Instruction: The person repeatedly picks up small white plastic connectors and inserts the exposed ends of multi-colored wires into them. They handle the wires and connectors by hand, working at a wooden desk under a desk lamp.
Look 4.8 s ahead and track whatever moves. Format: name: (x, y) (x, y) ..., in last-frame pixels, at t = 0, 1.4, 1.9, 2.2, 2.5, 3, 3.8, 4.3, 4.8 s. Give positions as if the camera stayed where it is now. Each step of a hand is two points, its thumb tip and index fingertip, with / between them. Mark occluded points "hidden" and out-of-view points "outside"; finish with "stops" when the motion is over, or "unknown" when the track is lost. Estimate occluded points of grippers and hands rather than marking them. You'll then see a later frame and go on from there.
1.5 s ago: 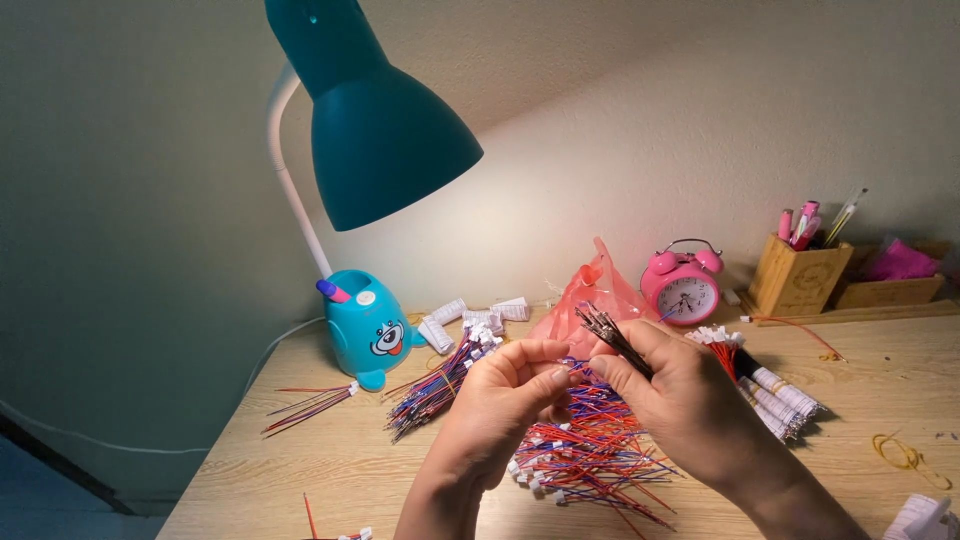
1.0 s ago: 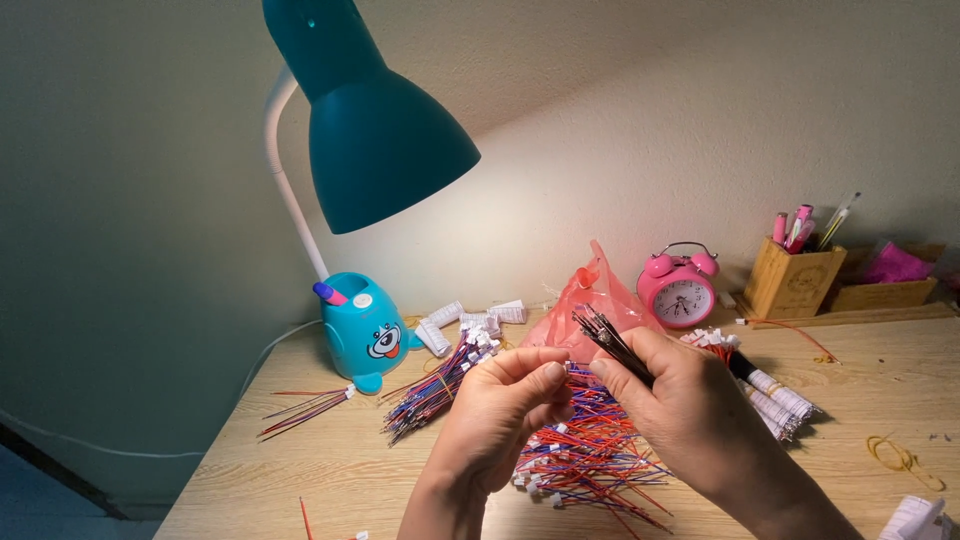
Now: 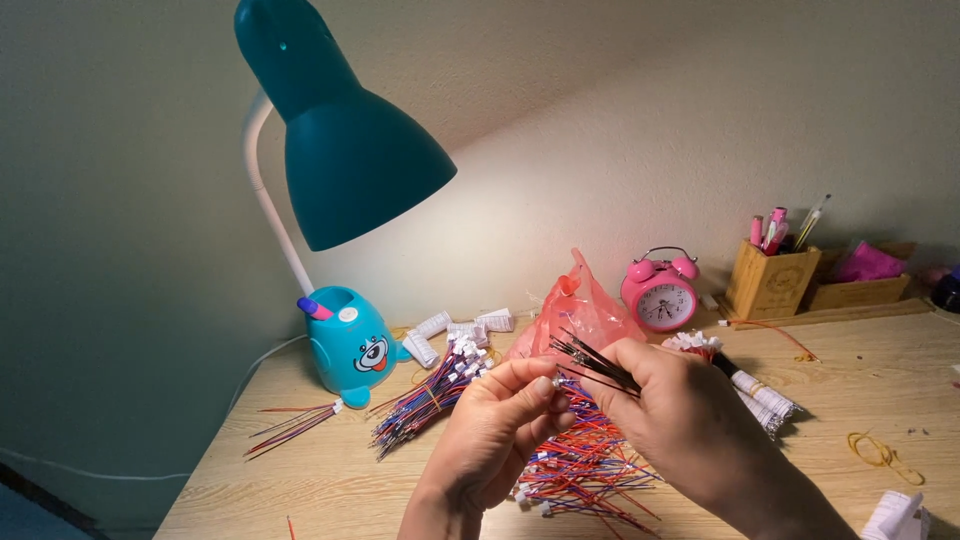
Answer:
bundle of black wires: (607, 368) (609, 358) (607, 360) (600, 366) (603, 364) (596, 365) (673, 329) (671, 331) (662, 344)
white connector with colored wires: (566, 381) (563, 382) (564, 383) (565, 381) (568, 381) (567, 380) outside hidden hidden
white connector with colored wires: hidden hidden hidden hidden hidden hidden hidden (550, 504) (566, 486)
left hand: (550, 384)/(552, 370) (547, 384)/(545, 368) (551, 385)/(544, 368) (557, 384)/(548, 369) (559, 380)/(563, 370) (560, 373)/(564, 366) outside (554, 523)/(536, 517) (556, 503)/(549, 501)
right hand: (584, 385)/(614, 399) (588, 376)/(623, 401) (586, 384)/(612, 400) (585, 386)/(607, 395) (582, 376)/(616, 402) (578, 381)/(598, 397) (644, 310)/(648, 341) (631, 320)/(633, 364) (625, 333)/(632, 390)

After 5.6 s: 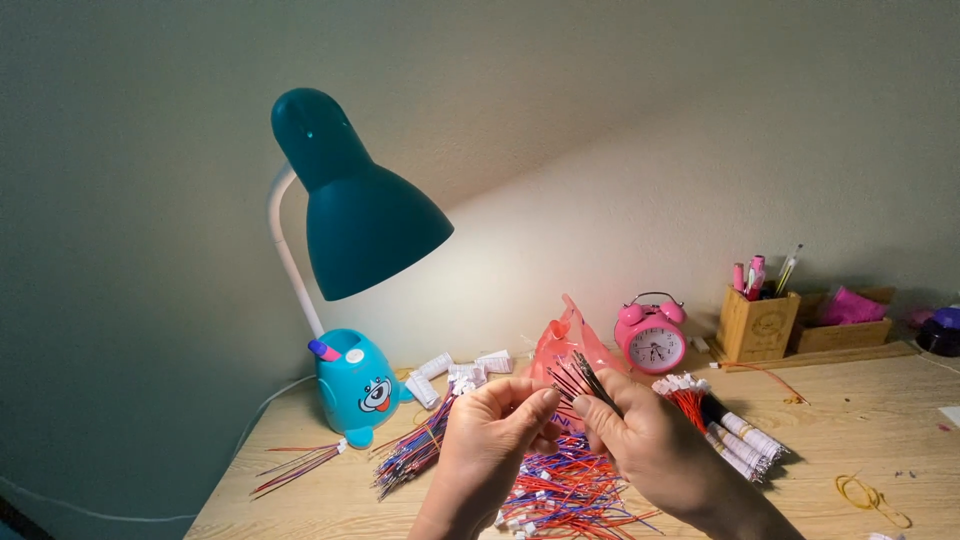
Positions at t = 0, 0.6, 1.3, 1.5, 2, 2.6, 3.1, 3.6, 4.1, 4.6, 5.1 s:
bundle of black wires: (597, 390) (620, 381) (599, 399) (597, 399) (594, 397) (589, 403) (587, 404) (640, 380) (643, 379) (635, 384) (599, 408)
white connector with colored wires: (561, 408) (544, 415) (552, 419) (551, 418) (553, 418) (558, 419) (562, 419) (526, 535) hidden hidden hidden
white connector with colored wires: hidden hidden hidden hidden hidden hidden hidden hidden hidden (534, 528) (536, 427)
left hand: (557, 393)/(559, 398) (527, 409)/(537, 399) (535, 414)/(542, 399) (533, 412)/(542, 398) (535, 412)/(545, 398) (544, 412)/(554, 405) (545, 412)/(555, 403) (460, 467)/(474, 453) outside (517, 521)/(516, 521) (528, 428)/(524, 405)
right hand: (576, 401)/(584, 426) (582, 398)/(576, 409) (572, 418)/(597, 439) (576, 420)/(595, 440) (577, 422)/(598, 433) (578, 429)/(604, 437) (572, 422)/(596, 440) (609, 368)/(601, 397) (613, 359)/(615, 399) (605, 369)/(612, 415) (563, 422)/(580, 441)

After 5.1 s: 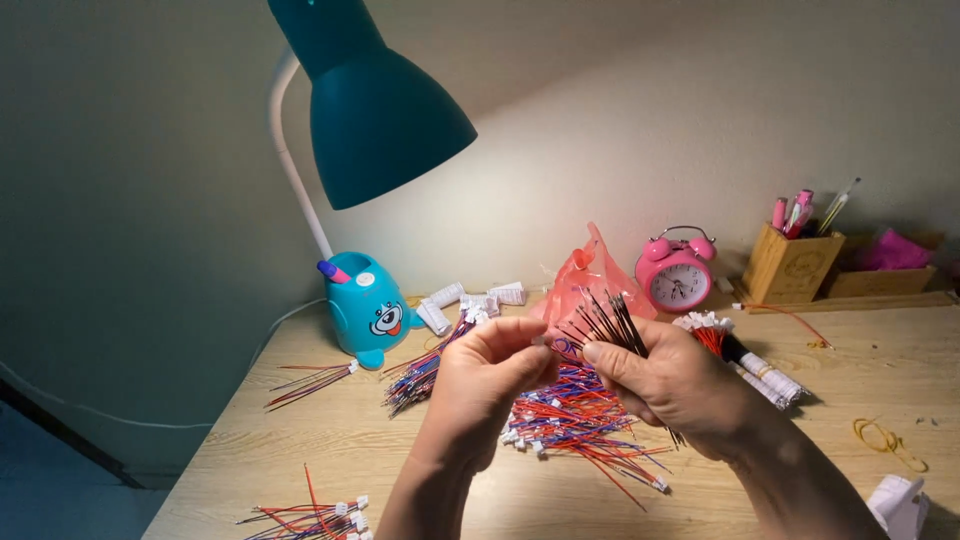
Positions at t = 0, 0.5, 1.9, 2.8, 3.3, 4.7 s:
bundle of black wires: (626, 336) (609, 337) (621, 330) (598, 346) stops
left hand: (550, 352)/(546, 329) (551, 351)/(556, 346) (547, 359)/(552, 340) stops
right hand: (586, 348)/(602, 367) (574, 351)/(560, 355) (589, 342)/(590, 360) (589, 360)/(619, 371) (590, 365)/(615, 375) (595, 358)/(607, 368)

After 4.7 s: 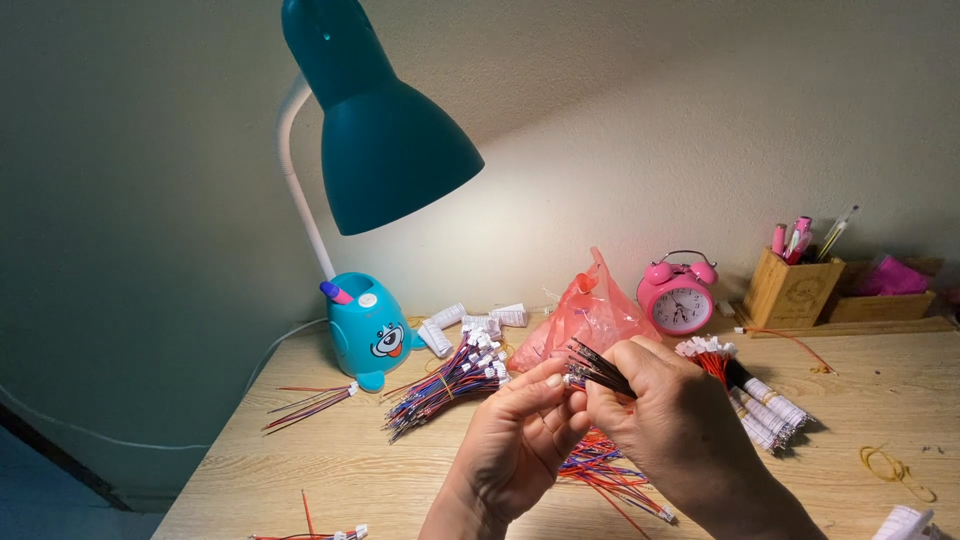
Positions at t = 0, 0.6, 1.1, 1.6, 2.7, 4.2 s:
bundle of black wires: (605, 370) (601, 374) (624, 355) (583, 413) (598, 425) (645, 355)
white connector with colored wires: (576, 381) (580, 381) (577, 384) (485, 514) hidden hidden
white connector with colored wires: hidden hidden hidden hidden (549, 478) (620, 419)
left hand: (565, 384)/(564, 359) (577, 386)/(583, 368) (554, 378)/(561, 362) (420, 472)/(439, 441) (529, 485)/(534, 476) (636, 432)/(642, 417)
right hand: (604, 385)/(617, 395) (601, 386)/(627, 399) (595, 368)/(578, 389) (577, 442)/(586, 454) (594, 458)/(603, 469) (620, 353)/(611, 343)

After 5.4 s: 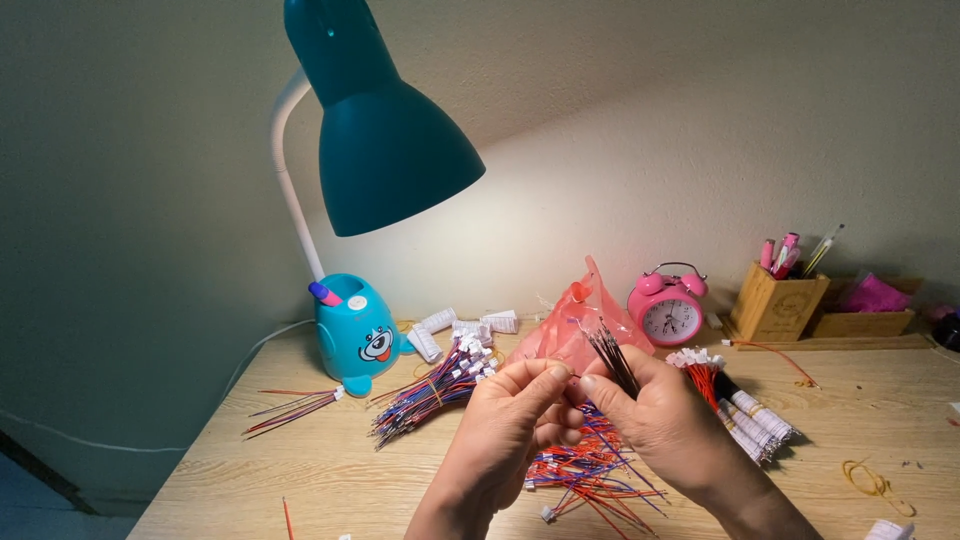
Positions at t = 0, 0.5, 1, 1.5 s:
bundle of black wires: (617, 361) (615, 363) (610, 371) (602, 378)
white connector with colored wires: (576, 382) (569, 380) (587, 400) (583, 398)
left hand: (565, 367)/(570, 382) (546, 371)/(553, 363) (560, 377)/(569, 371) (564, 375)/(570, 374)
right hand: (585, 380)/(585, 384) (594, 377)/(600, 396) (593, 385)/(606, 405) (589, 395)/(616, 407)

